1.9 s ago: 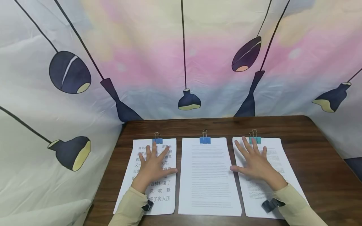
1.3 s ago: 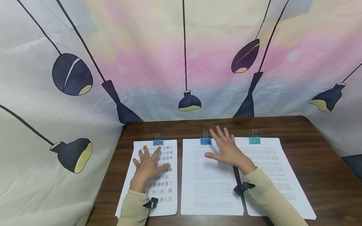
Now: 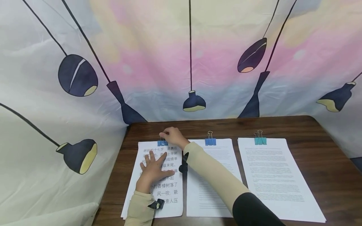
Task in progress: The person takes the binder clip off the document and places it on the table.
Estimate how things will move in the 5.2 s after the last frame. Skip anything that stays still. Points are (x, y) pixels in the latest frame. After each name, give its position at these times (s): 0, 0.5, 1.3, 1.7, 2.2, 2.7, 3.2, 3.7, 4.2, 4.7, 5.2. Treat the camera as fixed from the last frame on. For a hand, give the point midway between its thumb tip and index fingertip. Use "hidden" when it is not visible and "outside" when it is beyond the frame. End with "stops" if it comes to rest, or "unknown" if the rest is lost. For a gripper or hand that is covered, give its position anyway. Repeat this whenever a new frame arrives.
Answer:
right hand: (156, 135) (157, 138) (156, 135) (156, 134) (157, 134) (157, 134) (157, 133) (157, 132) (154, 131) (165, 123) (197, 113)

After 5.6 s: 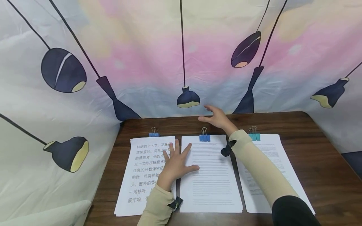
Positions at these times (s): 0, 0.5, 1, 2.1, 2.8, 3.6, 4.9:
left hand: (190, 156) (207, 161) (214, 171) unknown
right hand: (197, 112) (201, 118) (199, 123) (198, 132) (201, 132) (200, 130) (200, 127)

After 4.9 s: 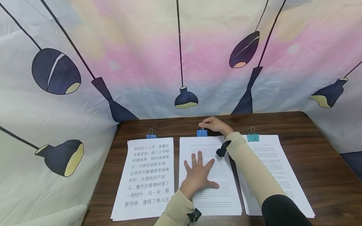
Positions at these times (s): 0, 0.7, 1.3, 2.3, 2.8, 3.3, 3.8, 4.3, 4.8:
left hand: (212, 174) (212, 173) (214, 172) (262, 198) (262, 202) stops
right hand: (198, 128) (196, 124) (219, 116) (248, 124) (245, 128) (245, 129) (245, 127) (245, 127) (244, 124)

